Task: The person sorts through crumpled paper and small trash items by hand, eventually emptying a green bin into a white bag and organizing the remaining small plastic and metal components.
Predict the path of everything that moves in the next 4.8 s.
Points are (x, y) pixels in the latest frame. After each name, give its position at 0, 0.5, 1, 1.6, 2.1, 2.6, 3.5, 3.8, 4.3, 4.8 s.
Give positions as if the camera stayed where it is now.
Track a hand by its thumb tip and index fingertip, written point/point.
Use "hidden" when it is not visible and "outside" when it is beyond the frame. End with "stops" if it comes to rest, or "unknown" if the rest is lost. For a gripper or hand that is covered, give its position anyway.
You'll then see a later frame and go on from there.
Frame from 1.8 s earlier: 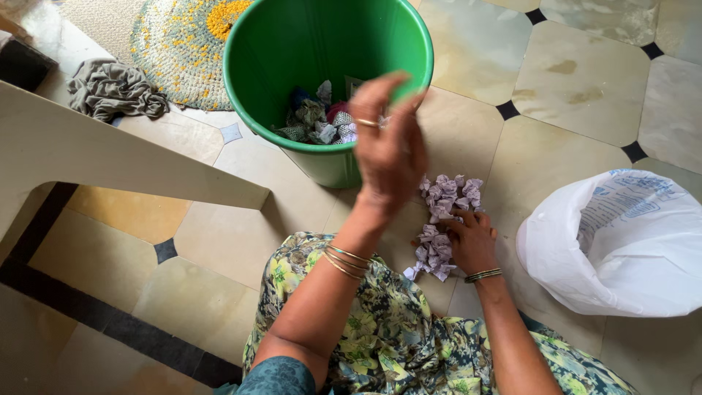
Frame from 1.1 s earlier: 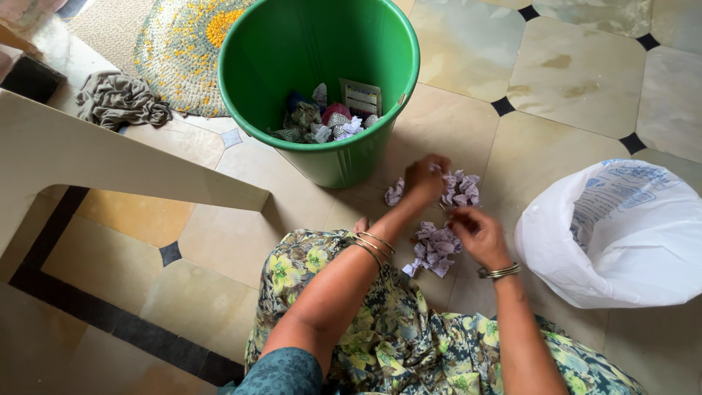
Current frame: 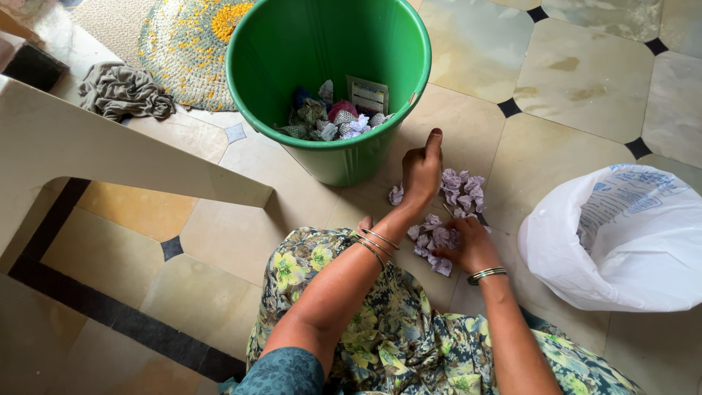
crumpled lilac paper ball: hidden (469, 210) (480, 215) (495, 222) (499, 213) (485, 164) hidden hidden hidden hidden
crumpled lilac paper ball: hidden hidden hidden hidden hidden hidden (492, 212) (501, 213) (484, 198) (362, 87)
left hand: (436, 132)/(433, 173) (435, 131)/(443, 154) (362, 99)/(356, 74) (470, 163)/(488, 155) (486, 238)/(503, 223) (483, 172)/(485, 157) (416, 101)/(425, 83) (477, 175)/(499, 162) (478, 211)/(493, 203) (405, 87)/(384, 59)
right hand: (437, 250)/(449, 227) (473, 214)/(475, 211) (489, 216)/(487, 210) (497, 211)/(496, 200) (522, 213)/(507, 200) (451, 222)/(453, 198) (491, 209)/(485, 204) (504, 208)/(499, 205) (492, 213)/(487, 187) (446, 253)/(445, 243)

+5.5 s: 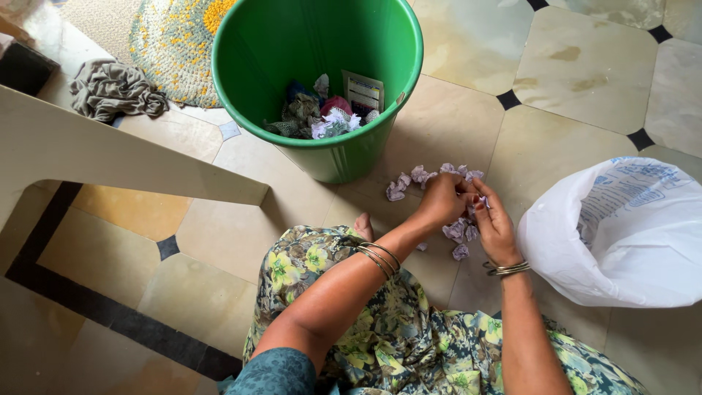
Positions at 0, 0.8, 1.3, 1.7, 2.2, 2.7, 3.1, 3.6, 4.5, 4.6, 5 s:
crumpled lilac paper ball: (483, 202) (514, 198) (493, 201) (482, 180) (467, 151) (450, 135) (444, 137) hidden hidden hidden hidden
crumpled lilac paper ball: hidden hidden hidden hidden hidden hidden hidden hidden (496, 164) (470, 119) hidden
left hand: (474, 197)/(471, 197) (480, 213)/(501, 191) (485, 217)/(501, 188) (481, 209)/(487, 200) (460, 143)/(460, 146) (449, 128)/(458, 126) (455, 133)/(464, 130) (431, 119)/(443, 119) (490, 179)/(514, 168) (468, 134)/(486, 120) (467, 134)/(489, 109)
right hand: (476, 206)/(476, 183) (505, 200)/(497, 199) (491, 207)/(482, 202) (495, 205)/(478, 200) (443, 238)/(448, 226) (474, 213)/(473, 210) (513, 212)/(499, 205) (505, 211)/(509, 219) (510, 179)/(502, 178) (497, 174)/(496, 172) (482, 183)/(487, 177)

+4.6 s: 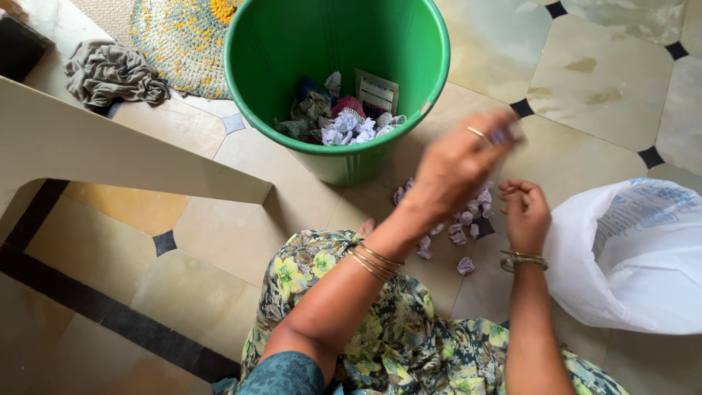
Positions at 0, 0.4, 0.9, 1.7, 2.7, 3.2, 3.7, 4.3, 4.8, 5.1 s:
crumpled lilac paper ball: hidden (504, 201) (489, 176) (434, 84) hidden hidden hidden hidden hidden hidden
left hand: (496, 152)/(518, 139) (496, 153)/(525, 129) (500, 197)/(521, 190) (422, 85)/(431, 65) (493, 193)/(497, 188) (494, 191)/(508, 179) (496, 198)/(509, 188) (490, 180)/(504, 177) (415, 85)/(404, 39) (482, 159)/(512, 139)
right hand: (512, 188)/(511, 185) (493, 194)/(498, 188) (512, 193)/(511, 176) (473, 203)/(476, 191) (497, 194)/(496, 177) (525, 194)/(514, 188) (514, 188)/(508, 172) (483, 196)/(473, 195) (452, 226)/(457, 229) (446, 231)/(459, 233)

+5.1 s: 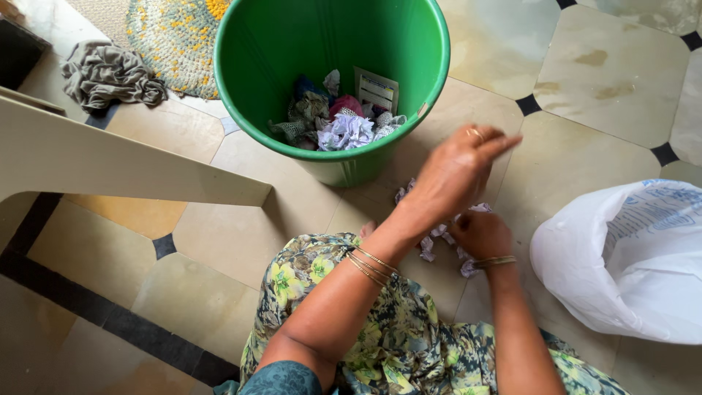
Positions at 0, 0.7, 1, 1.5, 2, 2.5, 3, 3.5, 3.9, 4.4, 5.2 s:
crumpled lilac paper ball: hidden hidden hidden (479, 207) (495, 183) (493, 188) (516, 202) (510, 186) (511, 196) hidden hidden
left hand: (487, 156)/(519, 135) (397, 91)/(412, 55) (475, 181)/(492, 149) (439, 202)/(440, 194) (492, 187)/(490, 178) (487, 182)/(487, 171) (508, 213)/(539, 180) (508, 188)/(514, 180) (507, 196)/(529, 176) (517, 198)/(534, 183) (500, 157)/(524, 142)
right hand: (452, 226)/(466, 228) (453, 202)/(455, 174) (458, 201)/(463, 183) (470, 212)/(476, 192) (496, 195)/(502, 167) (497, 189)/(496, 167) (525, 192)/(516, 183) (521, 190)/(497, 186) (527, 185)/(507, 194) (542, 187)/(507, 188) (488, 217)/(494, 207)

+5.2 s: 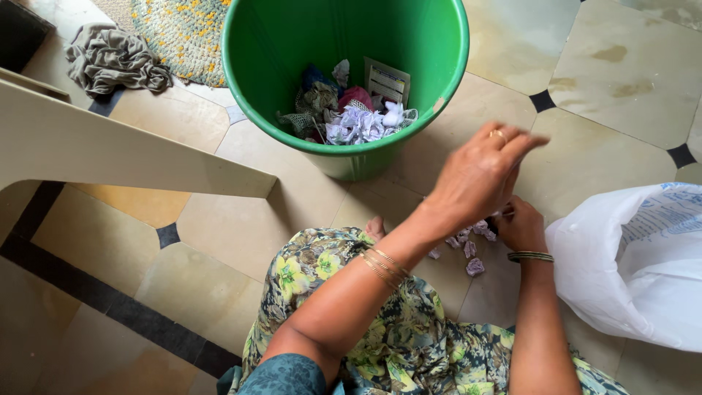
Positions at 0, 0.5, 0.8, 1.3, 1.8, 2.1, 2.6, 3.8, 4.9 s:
crumpled lilac paper ball: hidden hidden hidden hidden hidden (475, 188) (508, 189) (494, 137) hidden
left hand: (514, 155)/(540, 139) (499, 184)/(497, 179) (503, 185)/(498, 185) (510, 169)/(510, 164) (453, 93)/(486, 64) (467, 109)/(498, 90) (505, 192)/(523, 183) (517, 136)/(518, 128) (511, 130)/(538, 119)
right hand: (495, 215)/(502, 205) (498, 192)/(500, 178) (510, 187)/(513, 186) (509, 188)/(509, 182) (461, 198)/(459, 187) (481, 192)/(482, 185) (511, 189)/(511, 180) (409, 165)/(402, 146) (440, 214)/(440, 194)

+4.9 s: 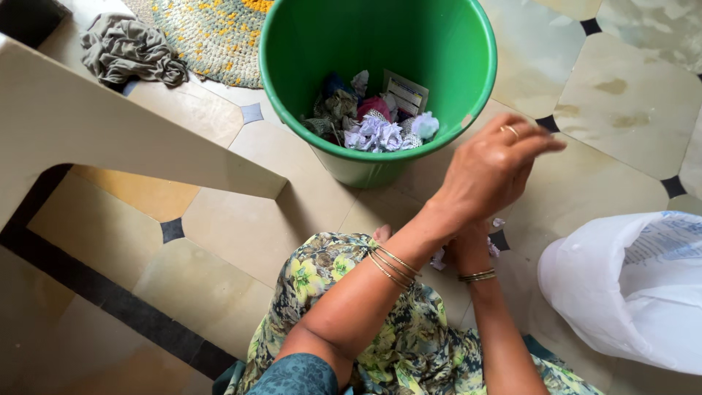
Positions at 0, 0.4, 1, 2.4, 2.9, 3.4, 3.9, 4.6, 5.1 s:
crumpled lilac paper ball: hidden hidden hidden (459, 208) (505, 212) (519, 215) hidden hidden hidden
left hand: (531, 152)/(558, 144) (475, 198)/(472, 190) (513, 211)/(511, 207) (491, 99)/(500, 69) (495, 217)/(513, 211) (515, 221)/(524, 214) (531, 178)/(534, 174) (521, 140)/(547, 120) (481, 201)/(490, 191)
right hand: (445, 229)/(446, 209) (468, 219)/(469, 202) (520, 208)/(521, 198) (452, 215)/(460, 200) (497, 217)/(496, 207) (515, 222)/(508, 210) (484, 221)/(483, 216) (464, 240)/(466, 226) (471, 223)/(474, 214)

